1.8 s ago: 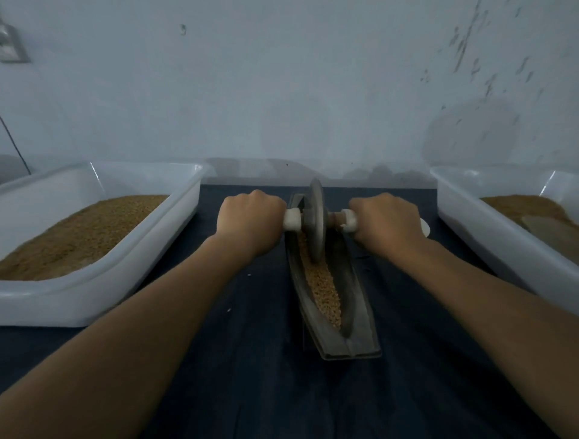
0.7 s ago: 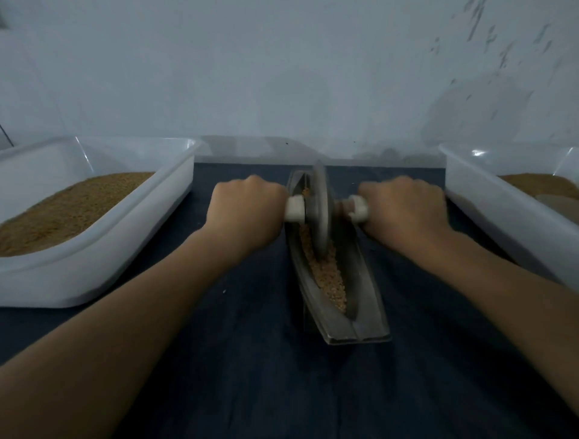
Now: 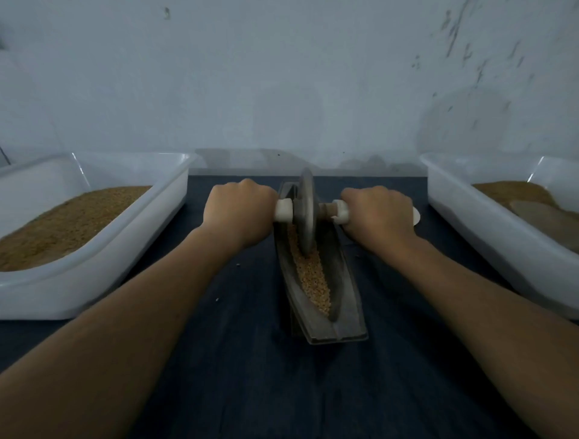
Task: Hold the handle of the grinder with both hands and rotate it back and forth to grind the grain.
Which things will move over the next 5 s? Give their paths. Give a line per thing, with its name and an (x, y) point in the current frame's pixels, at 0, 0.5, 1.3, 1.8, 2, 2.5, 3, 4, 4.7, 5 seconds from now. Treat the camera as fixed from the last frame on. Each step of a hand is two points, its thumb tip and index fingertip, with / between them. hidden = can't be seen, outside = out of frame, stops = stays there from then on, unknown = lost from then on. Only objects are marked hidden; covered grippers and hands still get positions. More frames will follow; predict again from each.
metal grinding wheel with white handles: (307, 211) (314, 237) (305, 204) (306, 212) (309, 216) (307, 205) (305, 226) (312, 232) (322, 246) (306, 207)
left hand: (263, 210)/(263, 207) (261, 235)/(258, 228) (265, 207)/(264, 203) (261, 216)/(256, 214) (260, 217)/(257, 216) (263, 206)/(259, 204) (257, 231)/(251, 229) (258, 240)/(254, 235) (252, 254)/(252, 238) (259, 205)/(259, 204)
right hand: (344, 211)/(353, 212) (360, 230)/(370, 229) (347, 211)/(353, 210) (350, 217)/(359, 215) (353, 219)/(366, 219) (350, 212)/(356, 213) (362, 227)/(372, 222) (358, 233)/(371, 232) (368, 252)/(379, 246) (342, 212)/(347, 210)

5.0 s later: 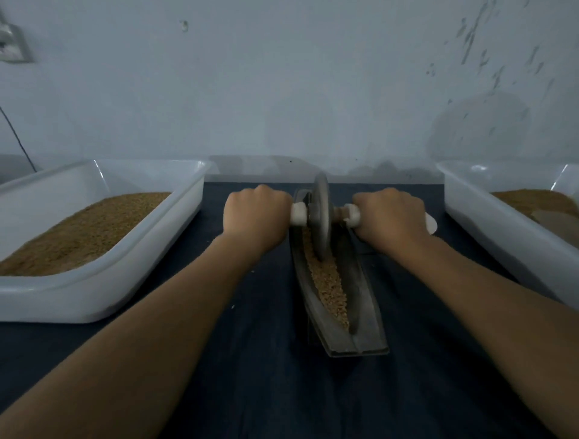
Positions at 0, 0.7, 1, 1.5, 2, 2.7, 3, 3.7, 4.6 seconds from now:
metal grinding wheel with white handles: (321, 215) (322, 212) (333, 255) (324, 233) (316, 213) (319, 219) (336, 254) (329, 243) (319, 222)
left hand: (274, 212)/(275, 211) (276, 212)/(277, 211) (268, 266)/(269, 256) (277, 243)/(276, 239) (276, 217)/(277, 214) (274, 223)/(273, 222) (258, 263)/(260, 250) (264, 239)/(265, 236) (276, 223)/(274, 220)
right hand: (357, 220)/(362, 219) (358, 218)/(364, 216) (385, 262)/(399, 254) (366, 236)/(378, 232) (351, 213)/(352, 206) (361, 226)/(367, 221) (391, 258)/(397, 253) (377, 240)/(382, 236) (360, 227)/(367, 222)

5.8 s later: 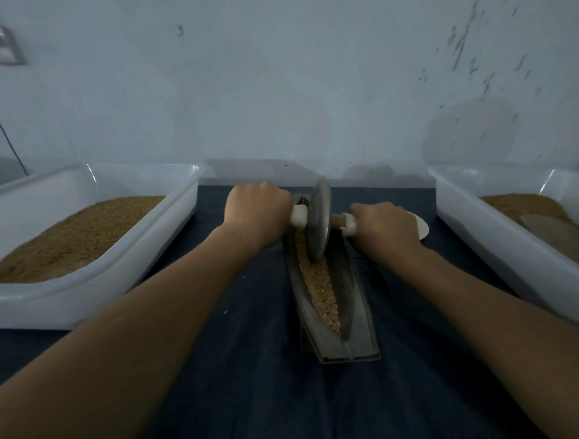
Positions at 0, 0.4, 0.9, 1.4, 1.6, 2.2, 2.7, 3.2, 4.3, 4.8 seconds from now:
metal grinding wheel with white handles: (319, 220) (322, 252) (326, 260) (317, 237) (325, 260) (331, 263) (322, 246) (317, 216) (311, 222) (322, 249)
left hand: (274, 208)/(276, 207) (259, 263)/(260, 253) (267, 269)/(266, 253) (273, 242)/(270, 233) (262, 270)/(265, 255) (261, 278)/(265, 253) (268, 259)/(267, 246) (275, 210)/(276, 208) (271, 225)/(268, 220) (268, 256)/(267, 247)
right hand: (353, 229)/(359, 227) (374, 254)/(385, 249) (385, 266)/(394, 257) (364, 239)/(379, 239) (378, 263)/(393, 258) (376, 269)/(388, 262) (368, 253)/(382, 250) (352, 222)/(360, 221) (356, 222)/(356, 216) (373, 251)/(383, 248)

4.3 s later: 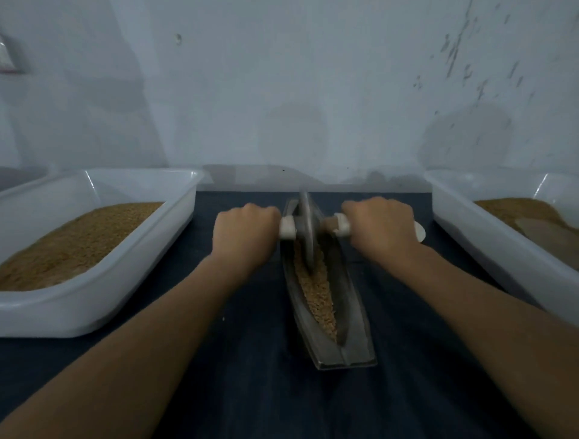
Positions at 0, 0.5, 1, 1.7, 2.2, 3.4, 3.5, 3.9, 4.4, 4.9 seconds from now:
metal grinding wheel with white handles: (308, 228) (318, 254) (322, 264) (318, 260) (318, 258) (324, 268) (323, 263) (316, 252) (307, 225) (310, 225)
left hand: (268, 231)/(265, 226) (265, 262)/(263, 254) (260, 276)/(261, 257) (258, 276)/(259, 263) (258, 275)/(257, 259) (258, 274)/(259, 259) (258, 275)/(259, 263) (268, 253)/(265, 251) (269, 230)/(268, 228) (269, 225)/(269, 222)
right hand: (352, 228)/(352, 222) (369, 256)/(378, 254) (377, 269)/(384, 263) (373, 268)/(379, 261) (367, 254)/(382, 259) (372, 272)/(385, 268) (373, 271)/(384, 267) (360, 255)/(370, 252) (346, 230)/(349, 227) (347, 234)/(349, 231)

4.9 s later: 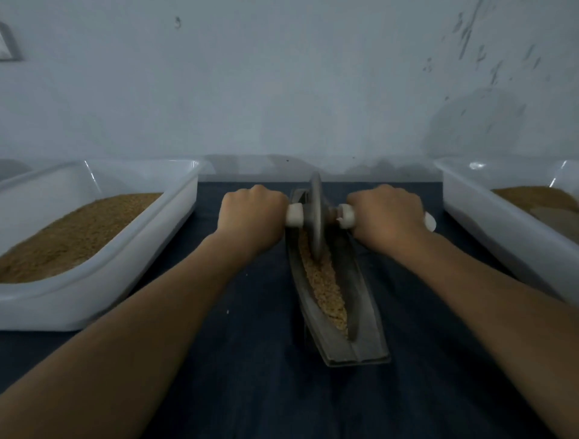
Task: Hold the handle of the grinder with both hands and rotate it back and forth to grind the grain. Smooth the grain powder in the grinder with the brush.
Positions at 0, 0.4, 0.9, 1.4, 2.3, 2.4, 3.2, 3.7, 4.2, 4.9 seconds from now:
metal grinding wheel with white handles: (317, 215) (333, 257) (312, 219) (297, 210) (236, 181) (240, 181) (246, 180) (247, 180) stops
small orange-handled brush: (395, 214) (395, 214) (401, 220) (406, 224) (316, 205) (319, 216) (325, 230) (352, 279) (354, 279) (334, 284)
left hand: (273, 216)/(273, 212) (264, 272)/(269, 256) (270, 228)/(268, 229) (280, 233)/(272, 238) (252, 222)/(247, 223) (254, 223)/(249, 224) (258, 223)/(251, 222) stops
right hand: (355, 224)/(357, 221) (384, 269)/(396, 263) (360, 226)/(365, 166) (407, 246)/(415, 230) (313, 208)/(310, 208) (317, 216)/(316, 221) (333, 213)/(340, 233) (343, 240)/(364, 276) (355, 220)/(383, 260) (330, 244)/(346, 275)

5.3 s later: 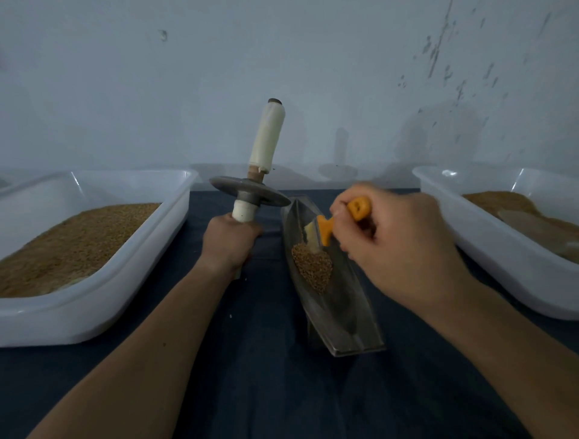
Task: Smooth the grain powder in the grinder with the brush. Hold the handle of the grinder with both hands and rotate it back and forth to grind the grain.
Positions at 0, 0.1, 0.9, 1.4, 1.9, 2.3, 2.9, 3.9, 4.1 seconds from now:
metal grinding wheel with white handles: (251, 191) (251, 191) (267, 196) (274, 200) (310, 222) (316, 233) (319, 250) (318, 238) (325, 259)
small orange-handled brush: (332, 224) (322, 251) (383, 205) (397, 211) (390, 224) stops
left hand: (259, 231)/(252, 230) (259, 231)/(253, 231) (267, 234)/(261, 231) (271, 227)/(262, 228) (269, 228)/(267, 229) (269, 236)/(271, 234) (268, 257)/(268, 251) (272, 238)/(270, 233) (264, 269)/(263, 258)
right hand: (334, 217)/(334, 232) (323, 241)/(326, 255) (435, 192)/(418, 198) (397, 229)/(386, 213) (411, 253)/(406, 212) (355, 241)/(341, 213) (354, 252)/(371, 247) (351, 239)/(365, 236) (373, 266)/(388, 259)

